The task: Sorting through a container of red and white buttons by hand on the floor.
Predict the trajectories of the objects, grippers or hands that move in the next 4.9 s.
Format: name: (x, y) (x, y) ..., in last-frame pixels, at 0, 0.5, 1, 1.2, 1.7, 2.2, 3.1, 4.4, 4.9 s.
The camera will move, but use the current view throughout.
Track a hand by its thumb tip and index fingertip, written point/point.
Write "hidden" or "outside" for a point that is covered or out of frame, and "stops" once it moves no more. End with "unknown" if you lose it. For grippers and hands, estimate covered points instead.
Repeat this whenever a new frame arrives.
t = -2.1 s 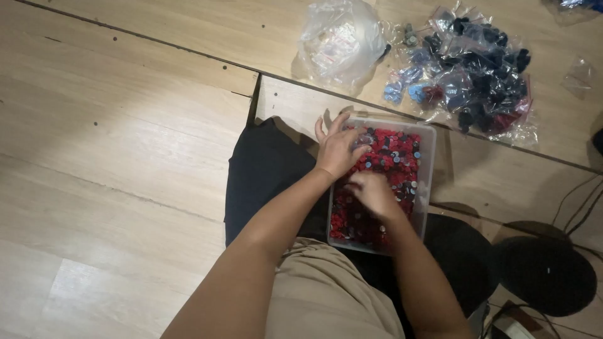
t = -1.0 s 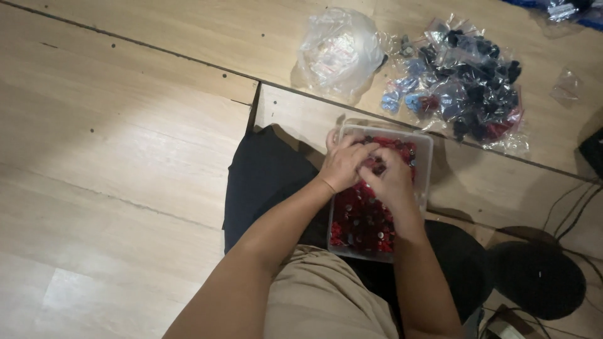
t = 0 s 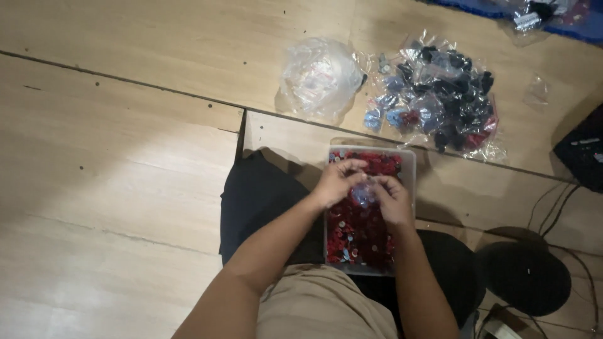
small clear zip bag filled with blue buttons: (364, 193) (366, 192) (365, 197) (367, 194) (368, 199) (365, 198) (364, 189) (390, 86) (390, 86)
small clear zip bag: hidden hidden hidden hidden hidden hidden hidden (338, 149) (378, 192)
left hand: (365, 177)/(365, 164) (367, 183)/(367, 178) (364, 188)/(363, 189) (365, 185)/(365, 185) (367, 192)/(366, 192) (362, 192)/(363, 192) (357, 172)/(357, 159) (343, 141)/(341, 146) (364, 207)/(376, 200)
right hand: (375, 186)/(371, 181) (372, 187)/(372, 185) (368, 194)/(367, 193) (372, 189)/(372, 186) (376, 193)/(375, 195) (372, 193)/(369, 192) (370, 187)/(369, 188) (362, 198)/(360, 189) (372, 199)/(372, 192)

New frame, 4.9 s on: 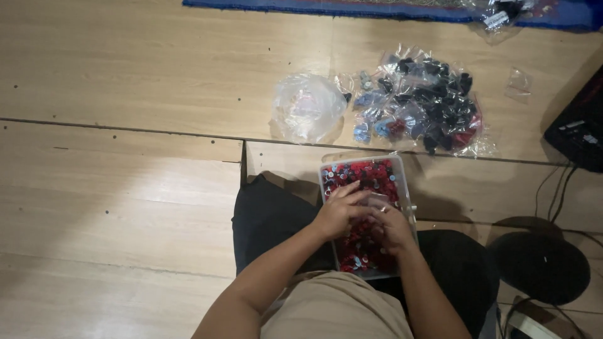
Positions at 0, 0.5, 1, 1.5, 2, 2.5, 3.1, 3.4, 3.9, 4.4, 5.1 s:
small clear zip bag: (376, 202) (357, 212) (361, 208) (356, 214) (356, 208) (352, 191) (343, 178) stops
left hand: (363, 218)/(373, 211) (361, 219)/(350, 216) (357, 211)/(355, 208) (357, 213)/(347, 212) (361, 207)/(359, 195) (356, 196)/(355, 184) (347, 174)/(343, 168) (347, 177)/(344, 167) (347, 181)/(344, 169) (344, 175)/(340, 164) (344, 179)/(340, 179)
right hand: (372, 209)/(371, 202) (360, 216)/(363, 206) (361, 213)/(365, 209) (356, 219)/(358, 221) (360, 216)/(355, 212) (361, 220)/(363, 207) (375, 210)/(372, 202) (370, 203)/(369, 200) (366, 204)/(369, 205) (359, 209)/(353, 199) (362, 225)/(360, 217)

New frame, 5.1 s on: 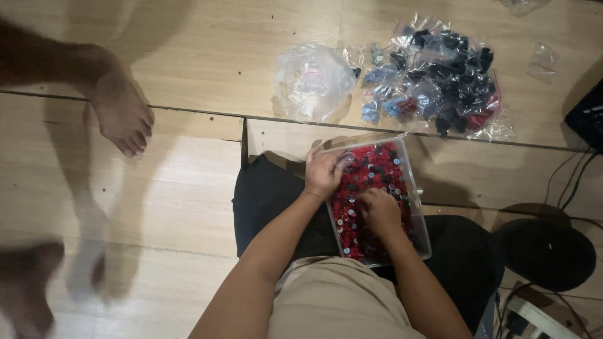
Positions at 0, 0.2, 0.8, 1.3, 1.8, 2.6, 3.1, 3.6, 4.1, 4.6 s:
small clear zip bag: (346, 160) (345, 161) (348, 167) (350, 173) (350, 171) (348, 177) (354, 173) stops
left hand: (345, 162)/(341, 161) (345, 161)/(343, 156) (349, 168)/(350, 160) (355, 178)/(355, 163) (344, 171)/(348, 151) (349, 179)/(352, 161) (359, 184)/(356, 157) (356, 176)/(351, 156) stops
right hand: (362, 208)/(361, 201) (353, 219)/(355, 211) (362, 194)/(363, 192) (351, 180)/(348, 177) (352, 201)/(354, 200) (350, 181)/(351, 176) (361, 183)/(359, 177) (362, 202)/(364, 199) (368, 194)/(369, 190) (375, 178)/(377, 172)

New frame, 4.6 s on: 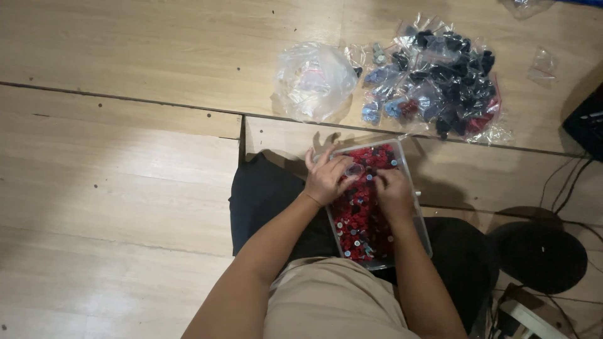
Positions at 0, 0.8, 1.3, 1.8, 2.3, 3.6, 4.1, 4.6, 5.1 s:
small clear zip bag: (353, 170) (355, 173) (345, 165) (352, 171) (354, 172) (353, 169) (352, 169) (342, 163) (342, 163)
left hand: (358, 176)/(352, 158) (358, 179)/(353, 161) (353, 169)/(343, 153) (357, 173)/(351, 159) (354, 176)/(351, 162) (353, 175)/(349, 154) (351, 177)/(349, 156) (348, 164)/(341, 148) (348, 165)/(340, 154)
right hand: (376, 179)/(378, 173) (372, 179)/(375, 175) (334, 198)/(335, 196) (372, 188)/(369, 181) (373, 180)/(373, 172) (368, 172)/(371, 168) (365, 174)/(362, 170) (343, 177)/(345, 172) (360, 184)/(359, 179)

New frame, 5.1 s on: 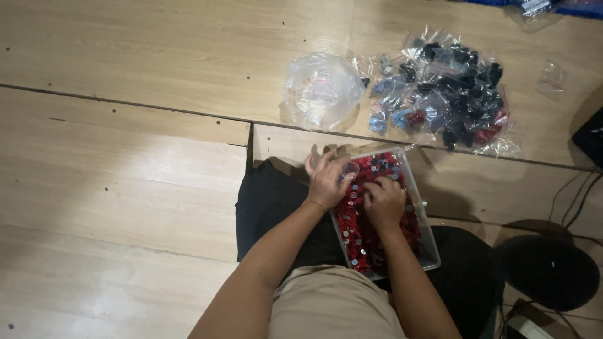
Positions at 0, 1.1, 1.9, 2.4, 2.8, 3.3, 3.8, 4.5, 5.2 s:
right hand: (366, 192)/(366, 187) (376, 181)/(371, 176) (385, 192)/(379, 186) (367, 184)/(366, 184) (369, 178)/(365, 172) (360, 170)/(361, 171) (361, 177)/(365, 173) (364, 174)/(362, 172) (369, 173)/(369, 171)

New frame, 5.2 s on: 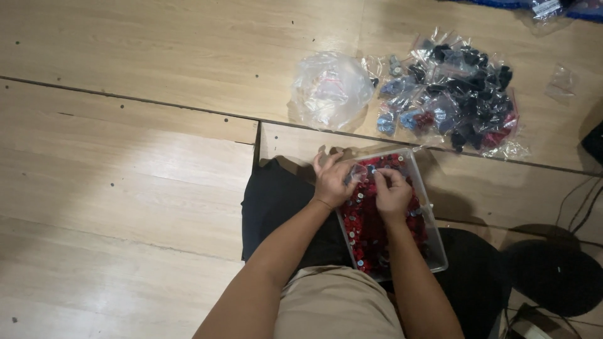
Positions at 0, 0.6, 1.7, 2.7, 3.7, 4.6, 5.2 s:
left hand: (360, 173)/(356, 164) (352, 169)/(350, 152) (360, 171)/(355, 157) (360, 172)/(355, 164) (358, 170)/(354, 163) (358, 170)/(354, 162) (362, 174)/(356, 168)
right hand: (376, 175)/(376, 173) (357, 215)/(344, 199) (392, 181)/(395, 183) (383, 181)/(386, 177) (376, 172)/(373, 164) (360, 187)/(361, 185) (375, 182)/(378, 182)

